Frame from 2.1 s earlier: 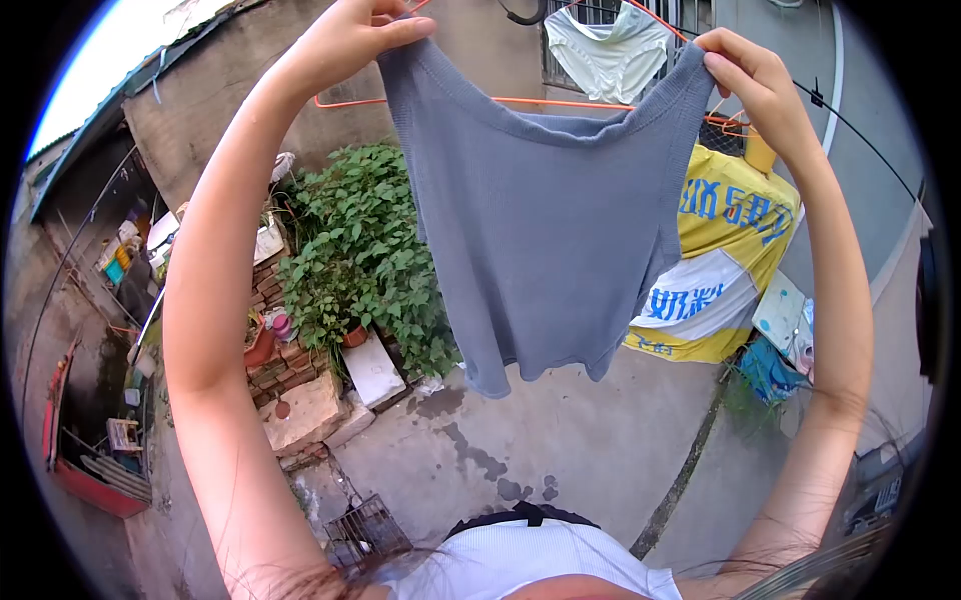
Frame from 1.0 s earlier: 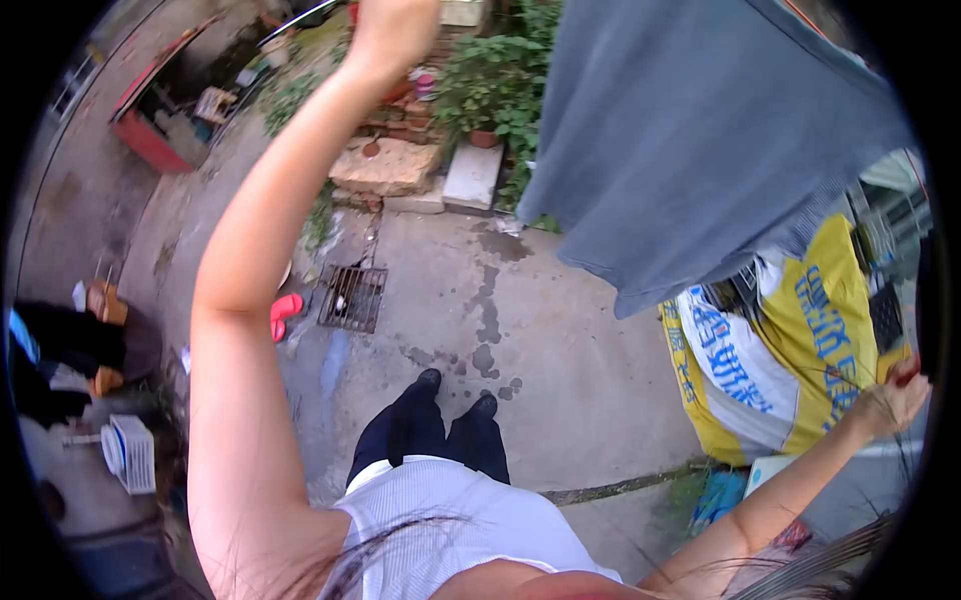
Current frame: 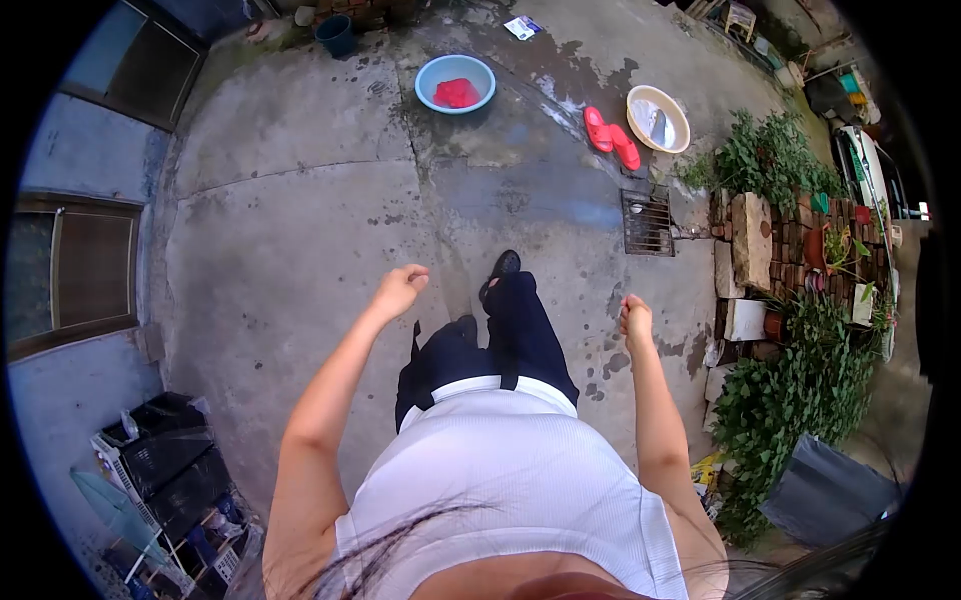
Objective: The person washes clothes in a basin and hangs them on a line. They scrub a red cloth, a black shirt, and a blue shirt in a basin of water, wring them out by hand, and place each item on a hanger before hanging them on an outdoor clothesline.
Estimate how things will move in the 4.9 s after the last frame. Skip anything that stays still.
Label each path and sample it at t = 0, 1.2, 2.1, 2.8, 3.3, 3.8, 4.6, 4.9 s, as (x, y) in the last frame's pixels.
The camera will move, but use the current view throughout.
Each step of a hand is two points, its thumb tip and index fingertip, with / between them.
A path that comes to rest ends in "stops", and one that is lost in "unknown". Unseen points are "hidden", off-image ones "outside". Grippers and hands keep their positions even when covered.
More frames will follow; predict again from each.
red bra: (456, 93) (456, 93) (456, 93) (441, 79) (452, 85) (454, 77) (449, 30) (447, 19)
left hand: (424, 279)/(423, 271) (411, 60)/(416, 64) (483, 55)/(485, 56) (444, 74)/(449, 80) (449, 81)/(445, 77) (448, 73)/(451, 81) (439, 23)/(444, 31) (446, 17)/(447, 21)
right hand: (630, 296)/(625, 303) (461, 64)/(456, 63) (493, 56)/(487, 59) (433, 74)/(439, 73) (459, 83)/(471, 84) (456, 72)/(456, 74) (450, 26)/(455, 29) (470, 13)/(468, 26)

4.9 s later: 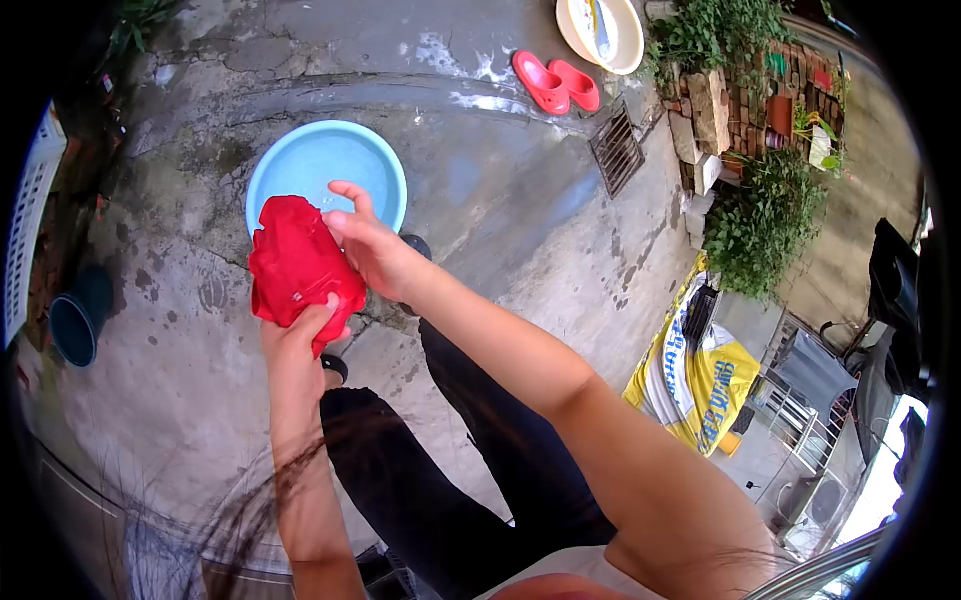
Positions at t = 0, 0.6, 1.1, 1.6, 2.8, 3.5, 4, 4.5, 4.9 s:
red bra: (300, 270) (303, 341) (300, 334) (324, 280) (644, 598) (682, 542) (725, 501) (739, 472) (755, 455)
left hand: (320, 299)/(312, 279) (269, 344)/(292, 313) (277, 296)/(299, 278) (303, 248)/(305, 242) (652, 591)/(642, 570) (694, 528)/(693, 521) (728, 501)/(730, 497) (745, 463)/(746, 461) (762, 449)/(760, 447)
right hand: (350, 203)/(334, 188) (341, 405)/(309, 391) (294, 388)/(316, 378) (329, 253)/(345, 257) (643, 587)/(654, 554) (666, 549)/(661, 544) (718, 498)/(714, 492) (738, 471)/(737, 468) (753, 454)/(752, 451)

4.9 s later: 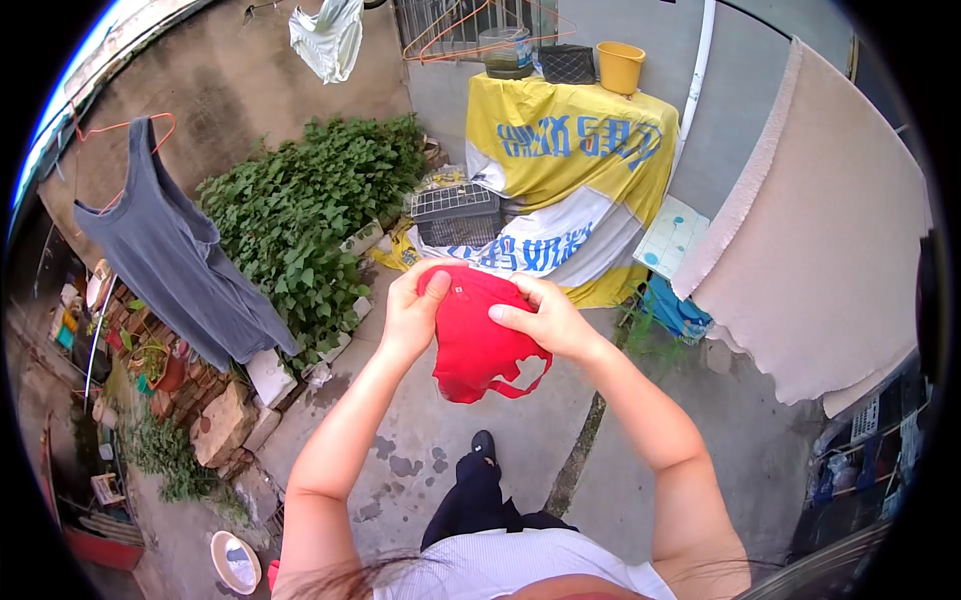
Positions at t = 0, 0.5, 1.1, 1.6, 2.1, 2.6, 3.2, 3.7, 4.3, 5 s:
red bra: (478, 330) (442, 180) (452, 243) outside outside hidden hidden outside outside outside
orange wire hanger: (478, 37) (478, 37) outside (330, 315) outside outside outside outside outside outside
left hand: (448, 264)/(461, 258) (411, 170)/(420, 183) (363, 253)/(367, 270) outside unknown
right hand: (495, 306)/(491, 296) (532, 52)/(529, 54) outside (370, 254)/(378, 254) outside outside outside outside outside outside

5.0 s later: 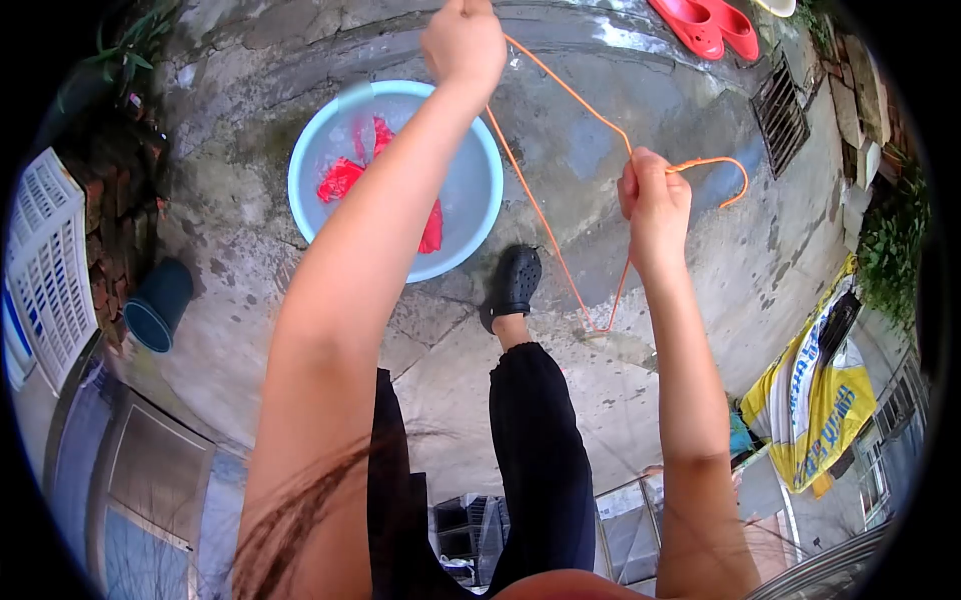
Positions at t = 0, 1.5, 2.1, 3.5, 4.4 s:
red bra: (360, 177) (360, 177) (360, 177) (388, 178) (392, 164)
orange wire hanger: (578, 180) (580, 168) (634, 119) (492, 142) (464, 166)
left hand: outside/(495, 19) (488, 36)/(517, 59) (470, 158)/(479, 154) (416, 210)/(403, 172) (401, 200)/(386, 167)
right hand: (642, 149)/(634, 195) (627, 145)/(624, 181) (712, 105)/(706, 120) (526, 118)/(517, 141) (503, 133)/(492, 157)

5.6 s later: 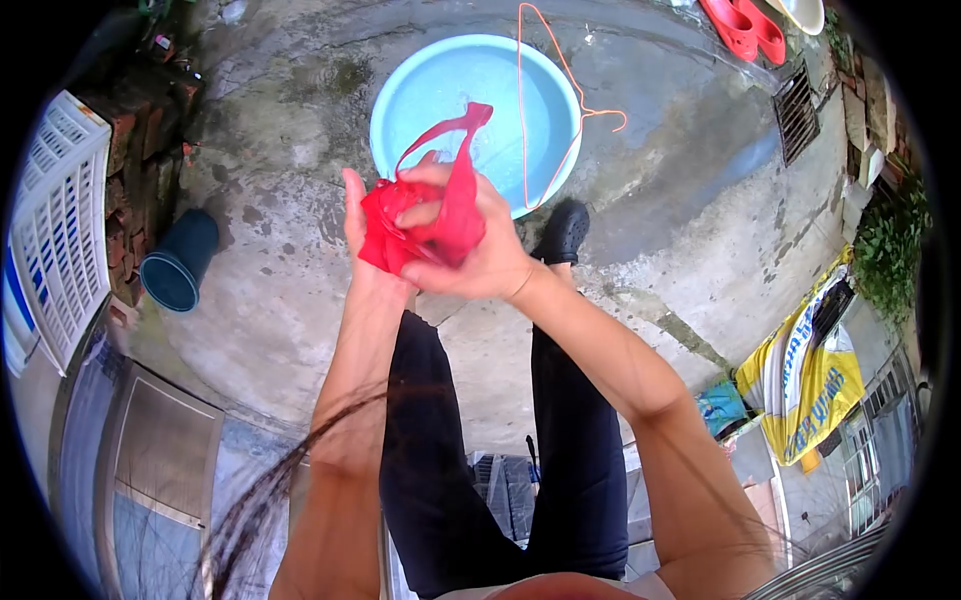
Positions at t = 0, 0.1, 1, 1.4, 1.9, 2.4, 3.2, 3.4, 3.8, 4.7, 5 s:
red bra: (423, 217) (428, 228) (503, 227) (531, 271) (447, 205) (453, 205) (472, 337) (482, 402) outside outside outside
orange wire hanger: (548, 108) (548, 108) (548, 108) (548, 108) (548, 108) (548, 108) (557, 117) (586, 123) (605, 565) outside outside
left hand: (346, 178)/(417, 162) (356, 172)/(446, 165) (518, 239)/(510, 208) (503, 272)/(548, 269) (500, 228)/(491, 215) (491, 233)/(470, 214) (510, 391)/(487, 354) (512, 438)/(488, 408) outside outside outside
right hand: (416, 271)/(411, 219) (412, 293)/(406, 241) (465, 173)/(492, 143) (505, 230)/(480, 226) (447, 217)/(446, 209) (435, 211)/(443, 198) (605, 100)/(594, 103) (646, 122)/(639, 116) (667, 471)/(659, 451) (686, 591)/(683, 589) (706, 581)/(708, 576)

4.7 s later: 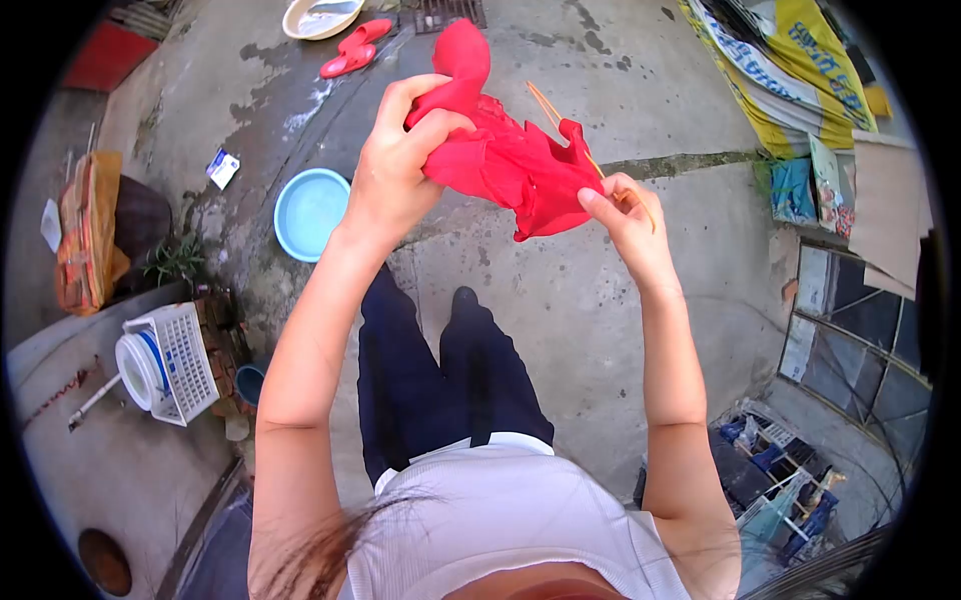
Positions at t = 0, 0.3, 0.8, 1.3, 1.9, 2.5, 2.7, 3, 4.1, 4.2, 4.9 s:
red bra: (503, 153) (781, 65) hidden hidden hidden hidden hidden hidden hidden hidden hidden
orange wire hanger: (568, 135) (763, 199) (813, 87) hidden hidden hidden hidden hidden hidden hidden hidden
left hand: (455, 148)/(463, 123) (768, 32)/(780, 10) unknown
right hand: (588, 194)/(595, 202) (772, 192)/(765, 187) (832, 123)/(825, 125) unknown

